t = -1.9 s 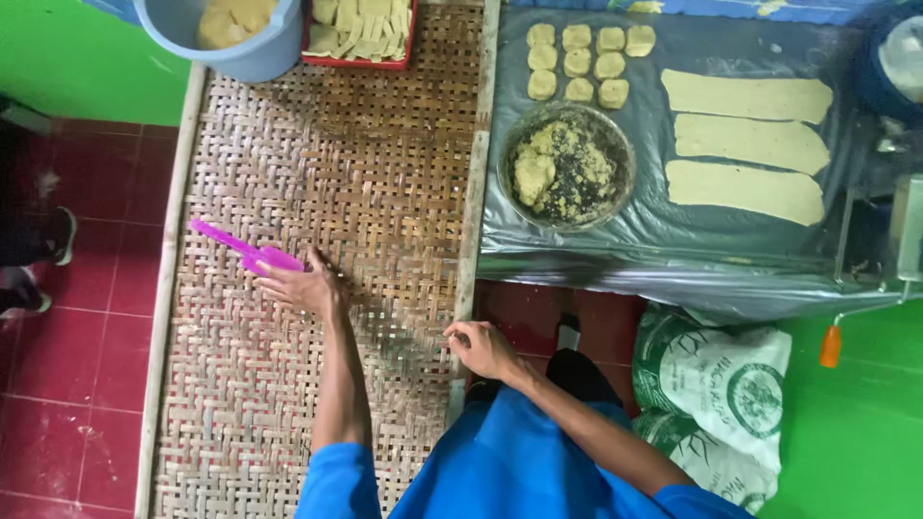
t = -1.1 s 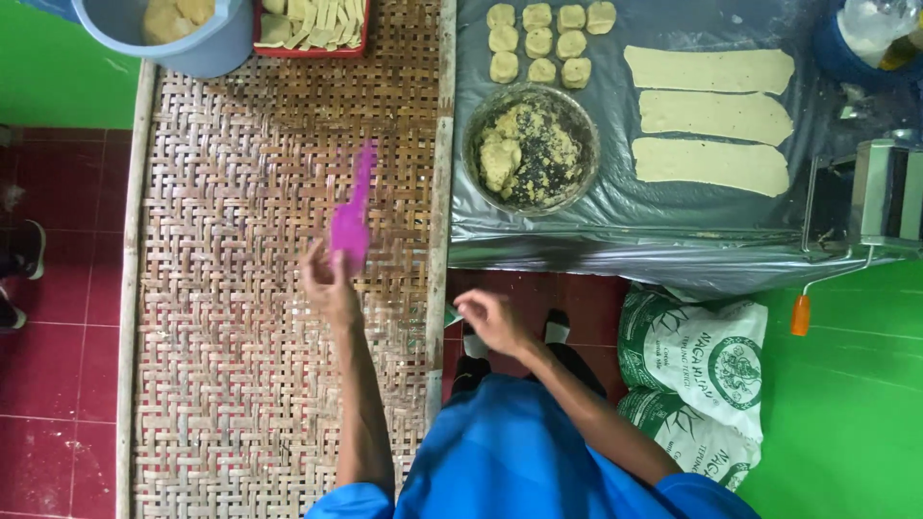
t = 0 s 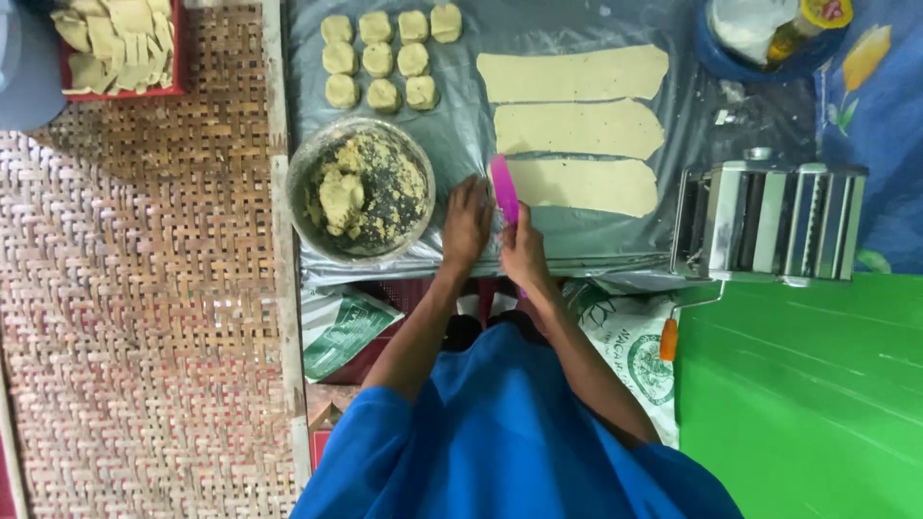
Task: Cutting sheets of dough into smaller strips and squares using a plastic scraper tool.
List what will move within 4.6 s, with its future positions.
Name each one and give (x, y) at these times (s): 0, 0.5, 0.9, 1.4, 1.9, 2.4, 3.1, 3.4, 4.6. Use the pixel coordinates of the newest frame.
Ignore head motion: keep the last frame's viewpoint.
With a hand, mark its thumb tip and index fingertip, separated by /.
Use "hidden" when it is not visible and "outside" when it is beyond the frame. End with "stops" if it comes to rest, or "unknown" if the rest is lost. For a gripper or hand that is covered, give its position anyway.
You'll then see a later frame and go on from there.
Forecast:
pink plastic scraper: (509, 206) (505, 192) (503, 193) (508, 206) (507, 216) (514, 248) (529, 257) (535, 248) (521, 196)
left hand: (490, 202)/(486, 182) (499, 208)/(496, 179) (501, 213)/(495, 180) (493, 207)/(494, 177) (497, 209)/(490, 179) (499, 194)/(493, 165) (497, 205)/(499, 199) (498, 213)/(504, 204) (482, 249)/(490, 230)
right hand: (504, 231)/(508, 202) (494, 225)/(507, 198) (495, 221)/(508, 202) (504, 235)/(513, 216) (503, 246)/(517, 224) (509, 278)/(523, 253) (520, 273)/(529, 259) (527, 260)/(529, 260) (514, 217)/(527, 202)

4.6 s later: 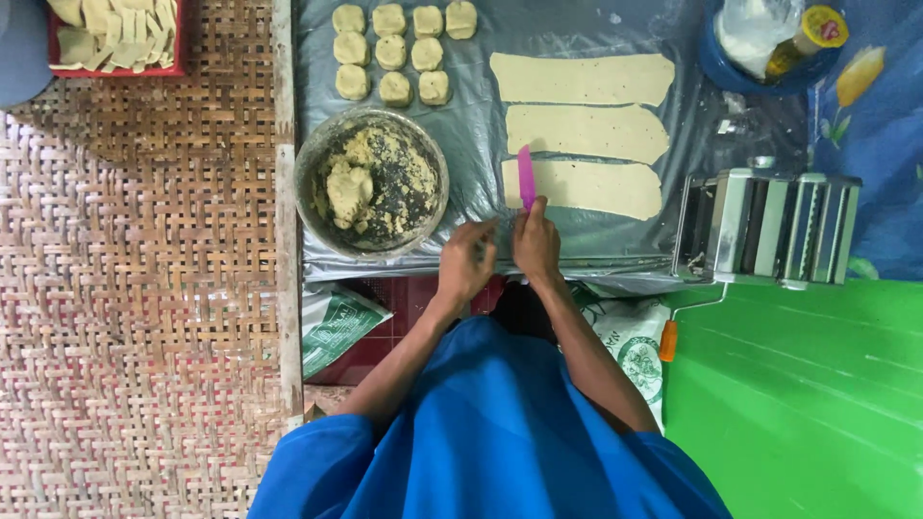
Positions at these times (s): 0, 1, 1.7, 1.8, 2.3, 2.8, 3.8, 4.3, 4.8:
pink plastic scraper: (528, 192) (528, 192) (524, 191) (524, 190) (521, 187) (523, 189) (530, 235) (526, 222) (535, 193)
left hand: (489, 243)/(498, 224) (514, 188)/(511, 162) (513, 188)/(512, 160) (513, 188)/(512, 160) (513, 191)/(512, 162) (507, 191)/(507, 159) (500, 196)/(497, 165) stops
right hand: (520, 213)/(533, 198) (520, 210)/(532, 197) (521, 211)/(530, 194) (520, 212)/(531, 194) (518, 210)/(532, 190) (516, 210)/(530, 193) (523, 261)/(533, 248) (518, 248)/(529, 233) (530, 213)/(537, 203)

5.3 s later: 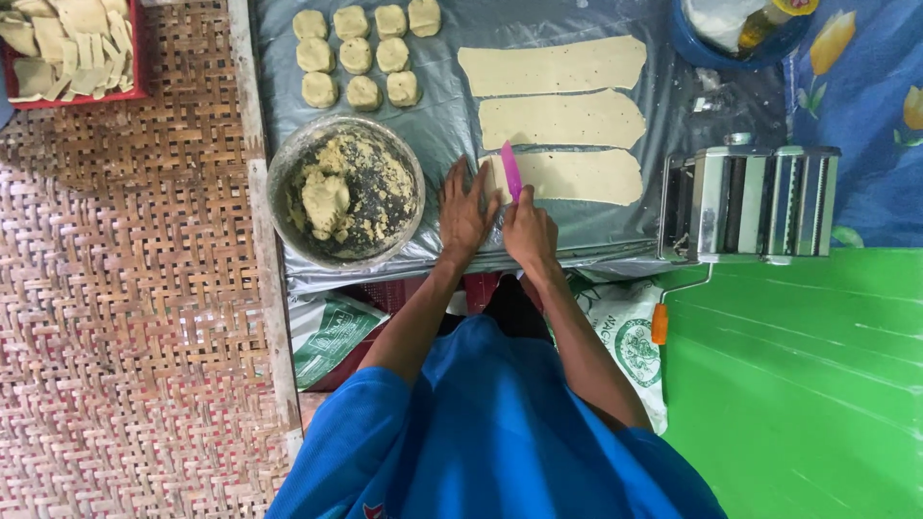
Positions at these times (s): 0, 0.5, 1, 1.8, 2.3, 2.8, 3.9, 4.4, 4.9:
pink plastic scraper: (515, 187) (511, 185) (511, 186) (517, 225) (517, 228) (511, 192) (527, 188) (528, 193) (528, 206)
left hand: (498, 193)/(485, 164) (505, 195)/(500, 167) (504, 197)/(500, 169) (505, 199)/(501, 172) (504, 200)/(497, 169) (503, 200)/(494, 170) (518, 205)/(516, 172) stops
right hand: (510, 204)/(517, 196) (504, 207)/(509, 202) (504, 208)/(513, 198) (511, 254)/(525, 235) (509, 256)/(523, 235) (504, 214)/(512, 204) (522, 210)/(532, 198) (519, 217)/(530, 206) (521, 230)/(531, 220)

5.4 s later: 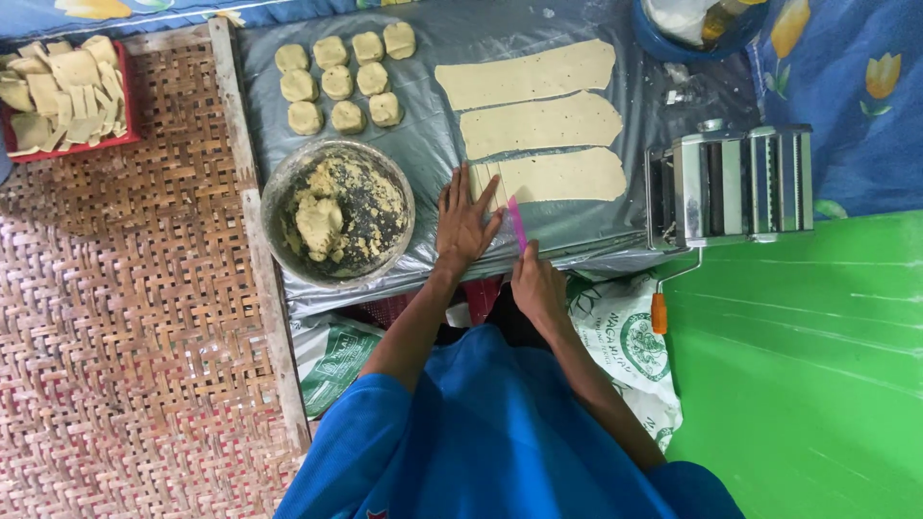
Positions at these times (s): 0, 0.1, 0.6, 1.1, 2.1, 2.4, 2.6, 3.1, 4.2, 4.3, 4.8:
pink plastic scraper: (519, 235) (520, 238) (512, 200) (524, 193) (523, 209) (528, 228) (529, 236) (520, 194) (529, 187) (530, 190) (536, 208)
left hand: (503, 212)/(498, 178) (503, 211)/(497, 177) (503, 213)/(498, 179) (513, 225)/(514, 187) (513, 226)/(511, 189) (514, 228)/(511, 188) (514, 227)/(510, 187) (511, 229)/(510, 188) (518, 217)/(521, 182) (519, 220)/(520, 186) (526, 218)/(523, 184)
right hand: (515, 264)/(528, 245) (518, 266)/(530, 249) (507, 223)/(516, 214) (519, 209)/(527, 202) (520, 233)/(529, 220) (523, 256)/(533, 243) (523, 264)/(535, 250) (514, 216)/(523, 204) (523, 208)/(533, 195) (525, 210)/(535, 196) (532, 234)/(539, 220)

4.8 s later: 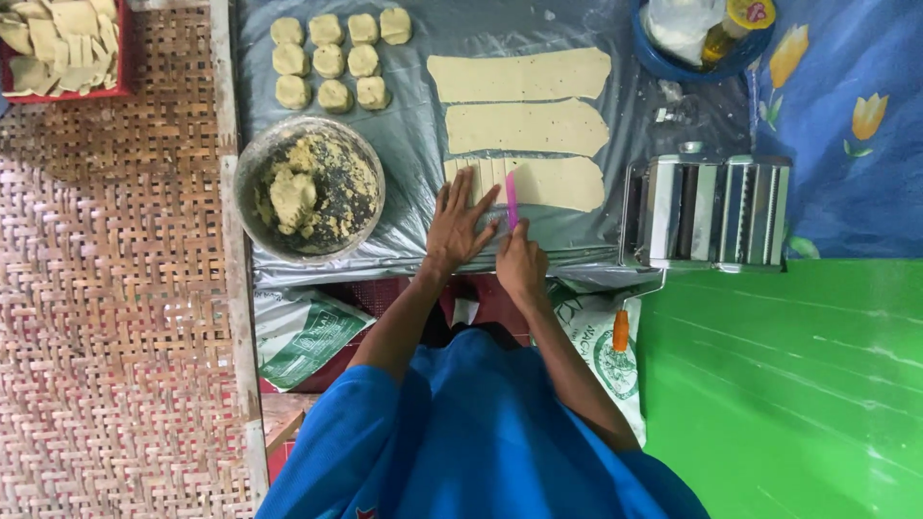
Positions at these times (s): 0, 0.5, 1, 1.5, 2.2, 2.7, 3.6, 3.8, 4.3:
pink plastic scraper: (513, 213) (507, 228) (505, 191) (510, 232) (523, 195) (522, 191) (519, 191) (521, 198) (526, 230)
right hand: (506, 239)/(515, 226) (501, 254)/(512, 242) (497, 212)/(506, 204) (504, 257)/(515, 245) (515, 214)/(526, 206) (516, 211)/(526, 203) (514, 213)/(524, 202) (513, 222)/(526, 210) (521, 258)/(535, 241)

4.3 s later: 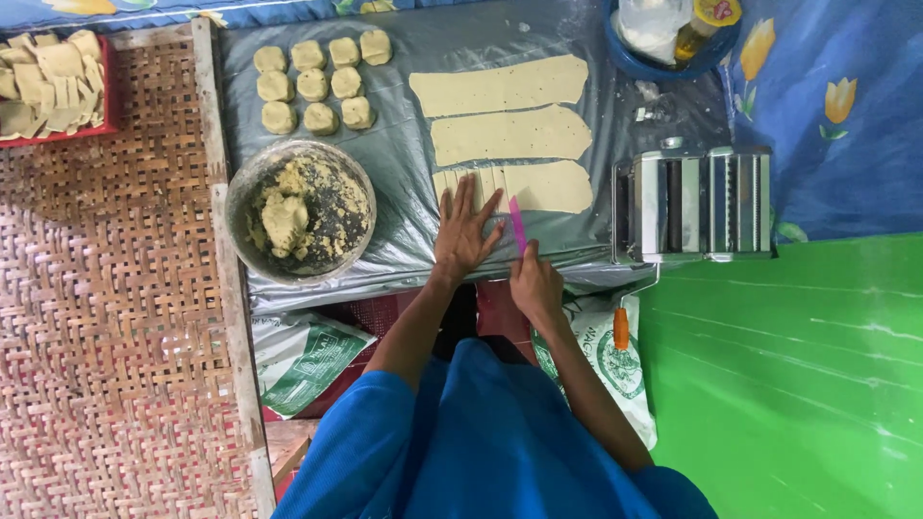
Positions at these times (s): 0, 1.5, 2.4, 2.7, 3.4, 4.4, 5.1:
pink plastic scraper: (519, 235) (528, 198) (525, 198) (523, 193) (528, 221) (531, 199) (535, 201)
left hand: (505, 225)/(503, 192) (517, 237)/(519, 194) (520, 235)/(516, 189) (517, 235)/(516, 189) (516, 230)/(515, 190) (520, 239)/(525, 197) (524, 239)/(526, 198)
right hand: (516, 262)/(529, 245) (522, 219)/(531, 208) (519, 221)/(531, 209) (519, 213)/(527, 203) (526, 243)/(536, 227) (522, 221)/(534, 204) (530, 219)/(538, 207)

